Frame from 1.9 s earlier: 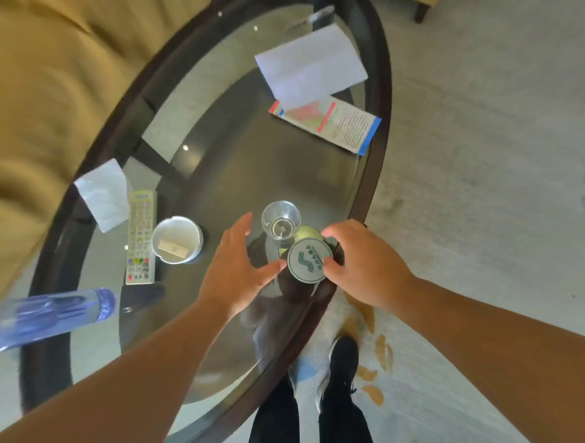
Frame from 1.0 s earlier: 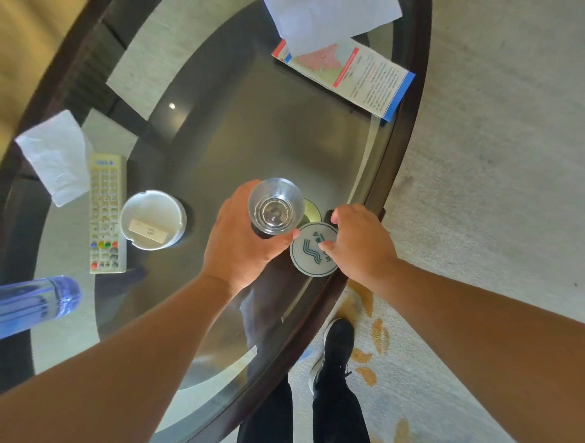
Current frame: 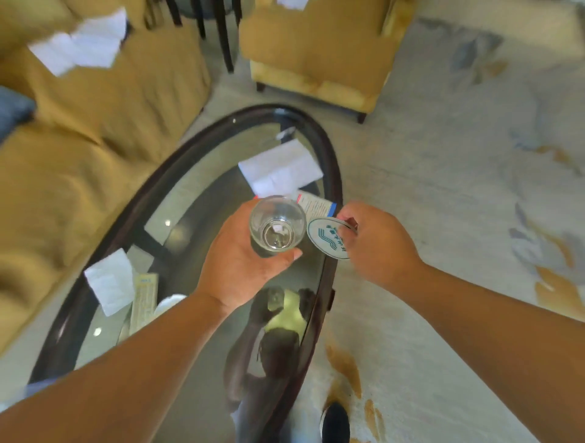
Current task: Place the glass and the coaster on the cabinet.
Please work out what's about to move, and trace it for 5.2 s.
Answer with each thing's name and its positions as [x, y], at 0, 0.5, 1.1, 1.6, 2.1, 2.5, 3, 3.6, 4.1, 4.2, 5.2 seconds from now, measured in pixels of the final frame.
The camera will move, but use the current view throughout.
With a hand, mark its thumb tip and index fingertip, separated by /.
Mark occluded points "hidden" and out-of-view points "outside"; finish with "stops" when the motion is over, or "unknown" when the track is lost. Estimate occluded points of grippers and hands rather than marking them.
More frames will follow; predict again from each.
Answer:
clear drinking glass: [278, 227] hidden hidden hidden hidden hidden hidden hidden outside outside outside
round white coaster with green logo: [332, 237] hidden hidden hidden hidden hidden hidden hidden outside outside outside

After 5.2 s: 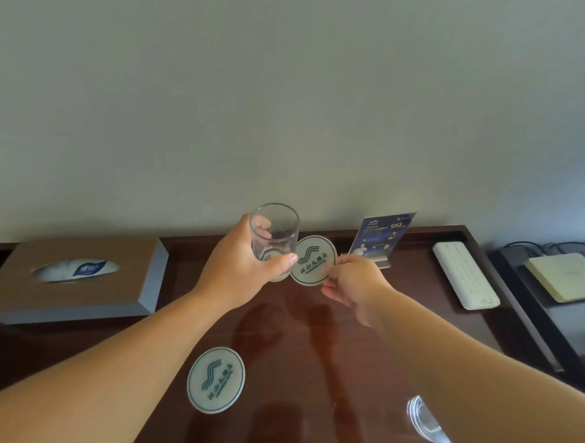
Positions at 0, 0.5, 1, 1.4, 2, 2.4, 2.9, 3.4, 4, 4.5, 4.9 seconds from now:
clear drinking glass: [275, 240] [260, 243] [259, 242] [287, 244] [287, 238] [288, 235] [304, 245] stops
left hand: [296, 256]/[273, 226] [278, 258]/[259, 230] [276, 256]/[256, 230] [305, 261]/[288, 231] [302, 255]/[286, 227] [303, 254]/[288, 226] [318, 262]/[301, 233] [320, 261]/[303, 234] [304, 269]/[276, 235] [293, 293]/[269, 250] [331, 373]/[305, 312]
right hand: [332, 273]/[328, 265] [323, 276]/[318, 269] [316, 277]/[322, 267] [334, 271]/[333, 258] [296, 283]/[313, 249] [294, 282]/[313, 251] [314, 280]/[330, 249] [318, 282]/[328, 254] [324, 281]/[333, 246] [369, 300]/[378, 251] [450, 392]/[468, 318]

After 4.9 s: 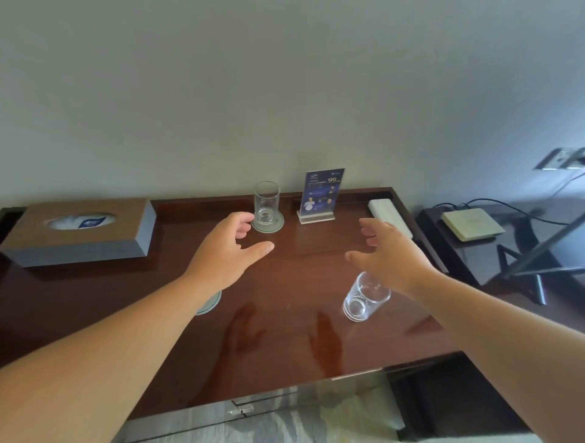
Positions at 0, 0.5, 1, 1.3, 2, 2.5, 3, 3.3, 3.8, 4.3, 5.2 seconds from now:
clear drinking glass: [366, 297] [366, 297] [363, 293] [363, 293] [326, 266] [263, 254] [248, 250] [244, 236] [249, 205] [246, 210] [242, 208]
round white coaster with green logo: [209, 302] [209, 302] [209, 302] [209, 302] [209, 302] [209, 302] [201, 294] [201, 288] [195, 248] [203, 221] [213, 223]
left hand: [271, 243]/[256, 214] [296, 282]/[280, 254] [292, 298]/[275, 272] [297, 304]/[279, 277] [263, 290]/[239, 262] [197, 303]/[181, 286] [203, 299]/[174, 288] [178, 287]/[182, 275] [172, 237]/[182, 230] [185, 212]/[193, 208] [216, 234]/[205, 210]
right hand: [344, 252]/[359, 215] [360, 315]/[393, 268] [351, 317]/[371, 278] [350, 311]/[366, 278] [315, 280]/[330, 254] [243, 267]/[257, 240] [225, 259]/[239, 234] [218, 246]/[234, 222] [228, 209]/[241, 187] [225, 210]/[238, 191] [220, 208]/[232, 189]

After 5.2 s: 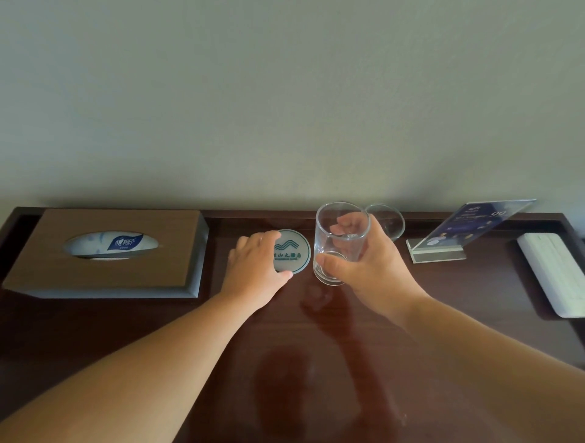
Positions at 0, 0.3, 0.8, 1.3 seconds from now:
clear drinking glass: [339, 243] [333, 239] [291, 229] [291, 232]
left hand: [292, 269]/[277, 229] [293, 270]/[278, 229] [269, 267]/[257, 226] [271, 268]/[260, 228]
right hand: [317, 258]/[335, 222] [311, 253]/[331, 219] [272, 243]/[292, 212] [273, 247]/[293, 212]

